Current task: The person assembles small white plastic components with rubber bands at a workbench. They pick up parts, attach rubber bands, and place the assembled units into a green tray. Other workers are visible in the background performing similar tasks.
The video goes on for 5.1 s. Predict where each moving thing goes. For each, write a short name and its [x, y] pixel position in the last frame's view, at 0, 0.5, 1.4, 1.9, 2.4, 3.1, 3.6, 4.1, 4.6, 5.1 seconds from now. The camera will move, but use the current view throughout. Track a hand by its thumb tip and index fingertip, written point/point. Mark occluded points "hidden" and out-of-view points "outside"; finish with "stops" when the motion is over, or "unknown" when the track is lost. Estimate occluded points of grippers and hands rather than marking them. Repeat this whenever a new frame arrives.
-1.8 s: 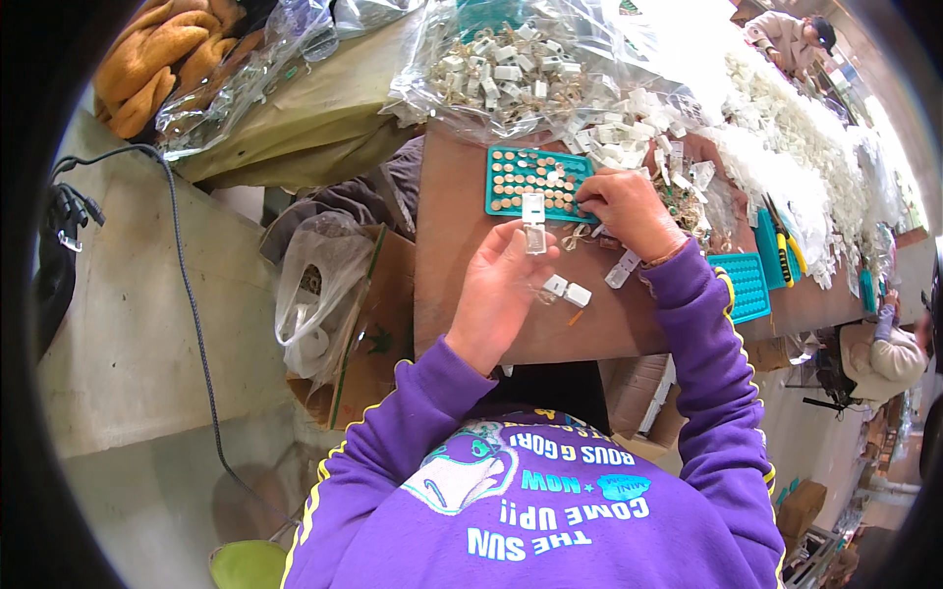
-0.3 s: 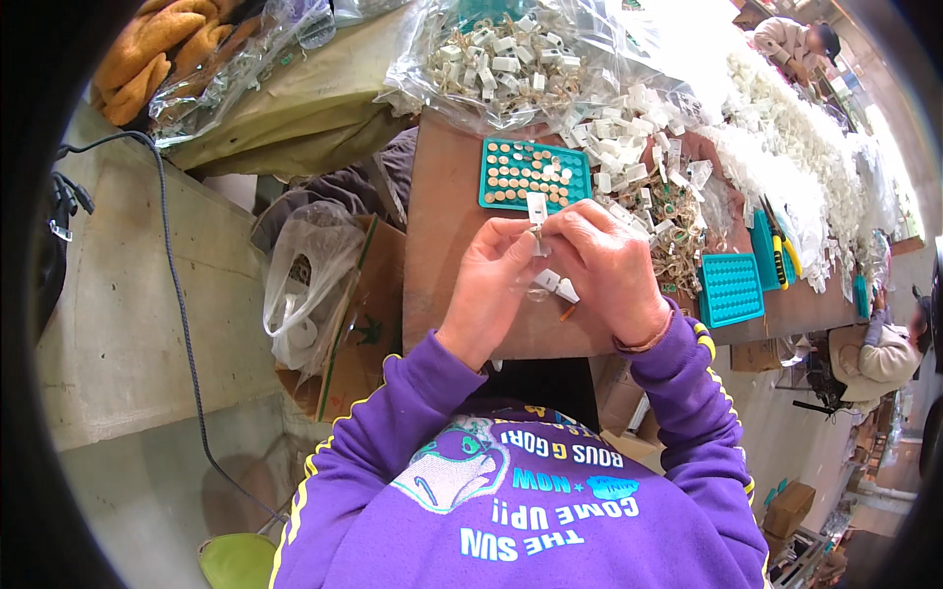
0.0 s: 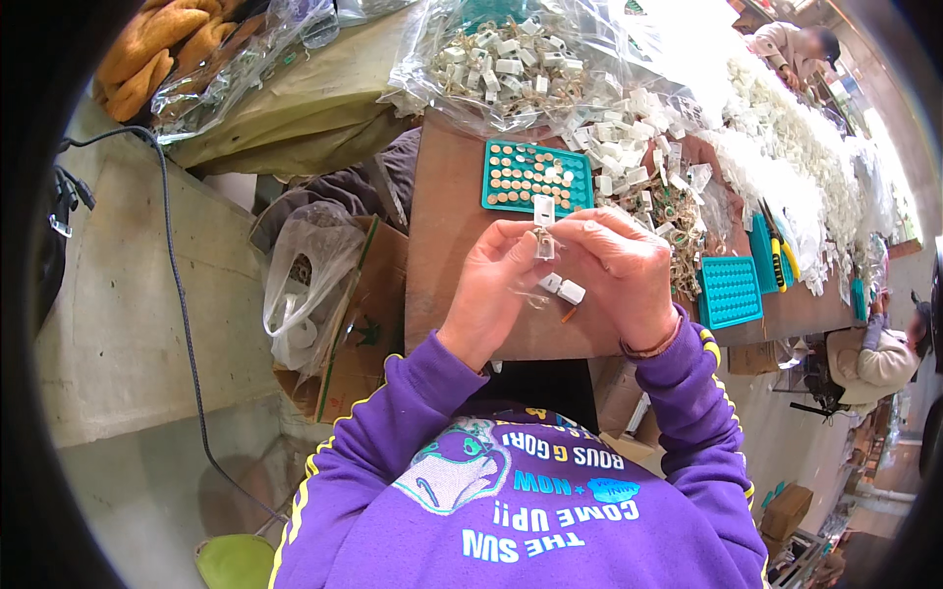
white plastic battery case with light string: [544, 225] [538, 222] [533, 225] [540, 225] [546, 231] [561, 264] [551, 282] [503, 246] [507, 250] [547, 255]
left hand: [525, 235]/[535, 227] [516, 230]/[528, 223] [515, 228]/[523, 227] [524, 232]/[528, 227] [527, 238]/[533, 233] [536, 256]/[557, 246] [531, 267]/[564, 267] [480, 248]/[495, 227] [485, 253]/[501, 233] [525, 246]/[540, 238]
right hand: [563, 249]/[556, 231] [548, 250]/[550, 211] [587, 206]/[588, 201] [576, 222]/[581, 214] [555, 247]/[559, 239] [565, 257]/[565, 234] [554, 300]/[555, 272] [553, 236]/[552, 232] [547, 232]/[546, 224] [587, 237]/[578, 230]

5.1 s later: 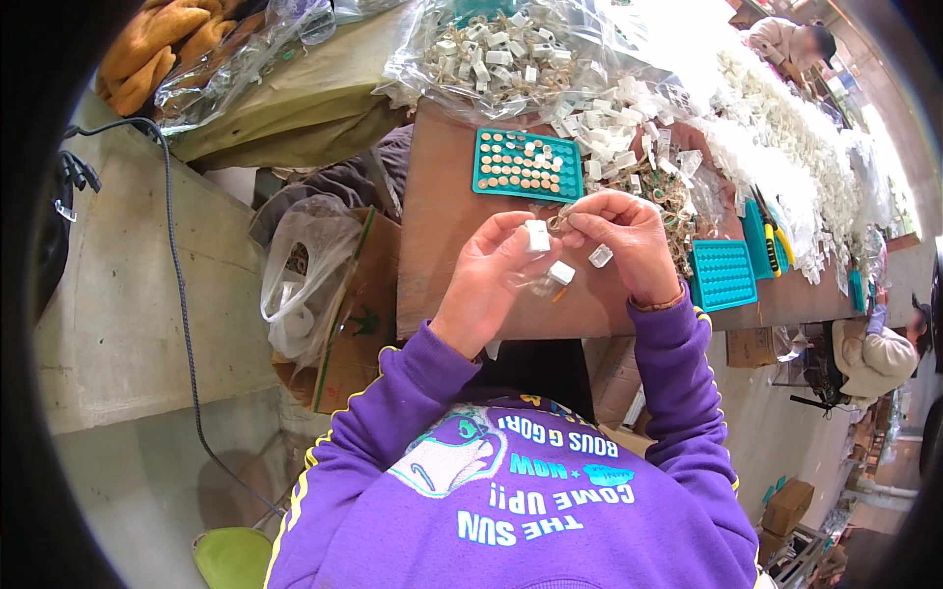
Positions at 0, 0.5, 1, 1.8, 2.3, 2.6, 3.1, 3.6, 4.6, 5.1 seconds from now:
white hinged plastic case: hidden hidden hidden hidden hidden hidden [498, 243] [476, 219] [471, 258] [475, 252]
coiled light wire with small circuit board: hidden hidden hidden hidden hidden hidden hidden hidden [536, 300] [559, 300]
left hand: [514, 226]/[530, 219] [521, 230]/[537, 226] [524, 236]/[539, 231] [514, 239]/[529, 234] [576, 149]/[604, 122] [596, 139]/[605, 130] [475, 245]/[495, 235] [484, 240]/[496, 214] [512, 254]/[513, 235] [507, 247]/[514, 230]
right hand: [575, 217]/[567, 211] [561, 235]/[564, 231] [558, 244]/[563, 237] [544, 259]/[551, 245] [599, 292]/[604, 284] [653, 282]/[655, 276] [614, 185]/[612, 183] [642, 175]/[642, 171] [575, 264]/[555, 245] [560, 283]/[552, 273]

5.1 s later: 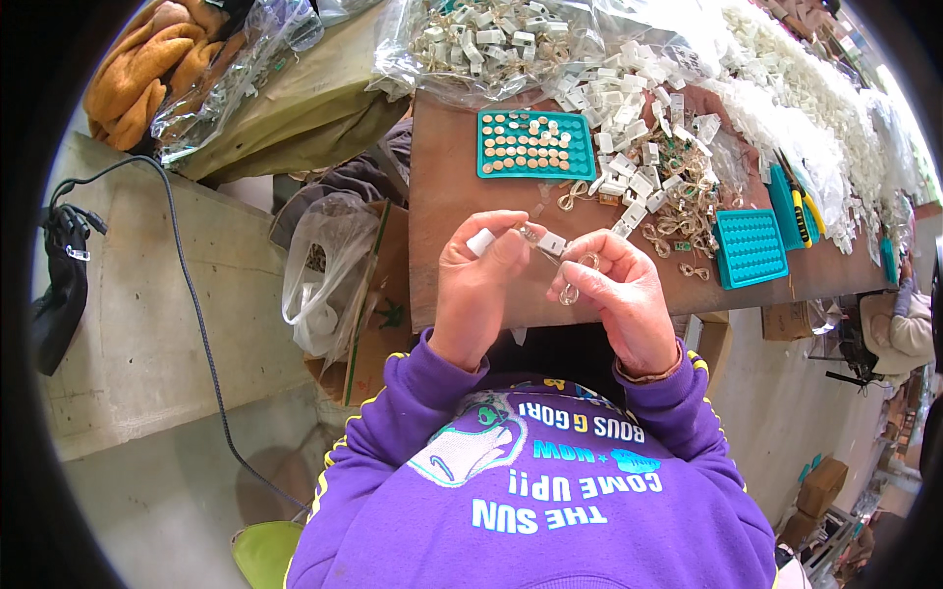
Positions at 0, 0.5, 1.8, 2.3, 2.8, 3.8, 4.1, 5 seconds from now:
white hinged plastic case: [480, 241] [494, 249] [497, 249] [507, 234] [523, 238] [507, 236] [510, 227] [504, 189]
coiled light wire with small circuit board: [572, 286] [564, 290] hidden [567, 287] [559, 307] hidden hidden hidden
left hand: [513, 234]/[520, 215] [535, 245]/[538, 224] [530, 240]/[529, 227] [519, 254]/[522, 224] [531, 275]/[516, 251] [512, 266]/[498, 256] [496, 241]/[501, 239] [487, 203]/[501, 195]
right hand: [572, 268]/[563, 257] [560, 258]/[548, 253] [559, 255]/[561, 236] [554, 246]/[546, 243] [541, 271]/[544, 263] [544, 279]/[544, 278] [530, 273]/[530, 265] [568, 126]/[565, 122]

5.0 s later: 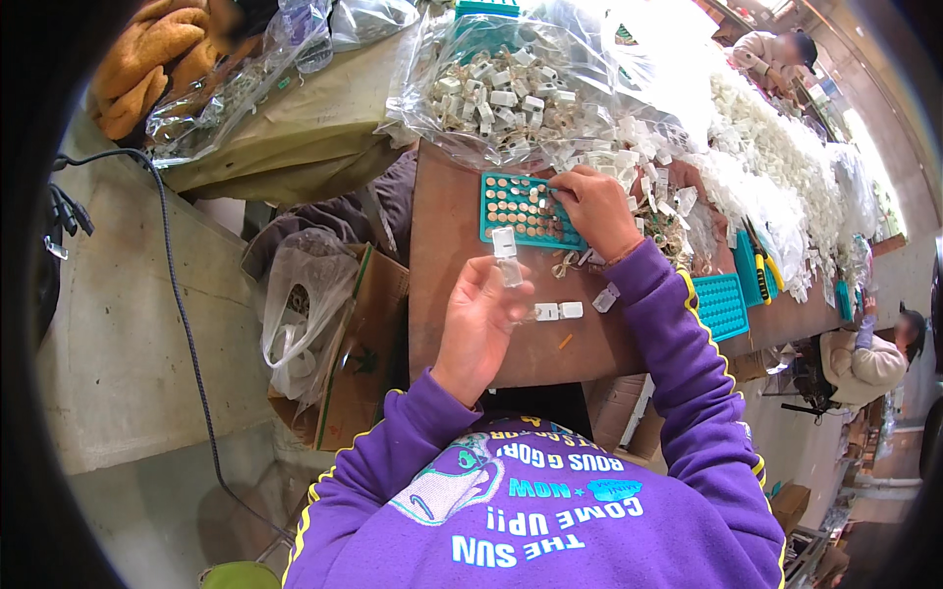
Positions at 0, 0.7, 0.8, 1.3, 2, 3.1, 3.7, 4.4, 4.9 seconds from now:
white hinged plastic case: [507, 255] [519, 259] [520, 259] [525, 260] [514, 260] [524, 260] [513, 255] [547, 296] [546, 305]
coiled light wire with small circuit board: hidden [520, 323] [519, 324] [518, 328] hidden hidden [513, 321] [540, 352] [540, 364]
left hand: [490, 267]/[502, 259] [504, 273]/[512, 265] [507, 275]/[512, 267] [507, 275]/[518, 267] [496, 268]/[507, 263] [508, 275]/[514, 268] [498, 269]/[506, 261] [518, 288]/[539, 276] [530, 299]/[532, 287]
right hand: [561, 193]/[558, 189] [536, 275]/[536, 268] [537, 279]/[536, 273] [542, 280]/[529, 264] [562, 201]/[562, 198] [541, 273]/[537, 270] [540, 285]/[533, 253] [558, 304]/[554, 280] [553, 299]/[551, 285]

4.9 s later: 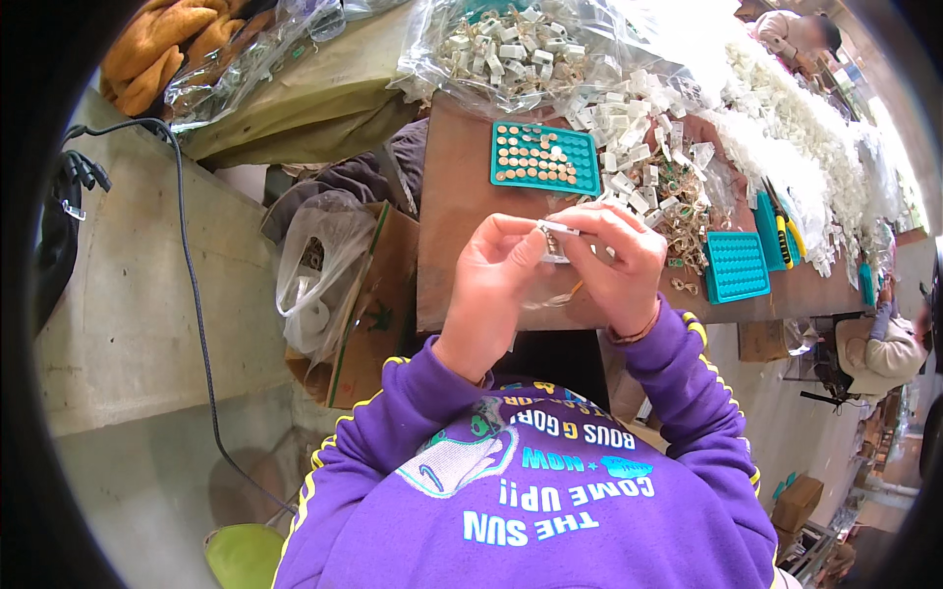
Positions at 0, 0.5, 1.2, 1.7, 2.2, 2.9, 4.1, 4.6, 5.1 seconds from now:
white hinged plastic case: [554, 240] [551, 245] [530, 225] [517, 225] [513, 223] [524, 229] [535, 238] stops
coiled light wire with small circuit board: [548, 302] [552, 294] [537, 282] [527, 274] [526, 270] hidden hidden [527, 287] [524, 283]
left hand: [537, 234]/[540, 225] [525, 230]/[558, 227] [511, 226]/[524, 215] [490, 227]/[500, 213] [492, 228]/[501, 212] [501, 224]/[518, 214] [512, 229]/[530, 216] [522, 228]/[535, 215] [513, 225]/[531, 218]
right hand: [560, 234]/[558, 218] [557, 262]/[555, 227] [587, 223]/[585, 193] [585, 230]/[579, 216] [549, 234]/[555, 230] [549, 221]/[547, 218] [555, 233]/[555, 224] [558, 234]/[560, 226] [551, 234]/[551, 224]

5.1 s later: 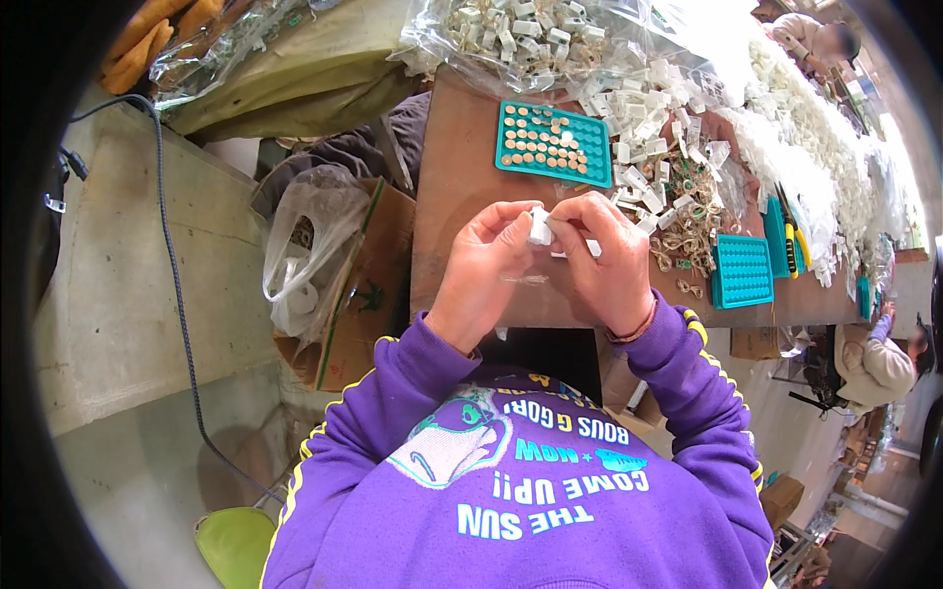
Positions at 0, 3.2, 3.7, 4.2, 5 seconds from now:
white hinged plastic case: hidden [511, 239] [515, 230] [529, 228] [510, 235]
left hand: [518, 216]/[537, 208] [503, 229]/[524, 206] [520, 247]/[500, 225] [522, 248]/[518, 217] [512, 247]/[508, 198]

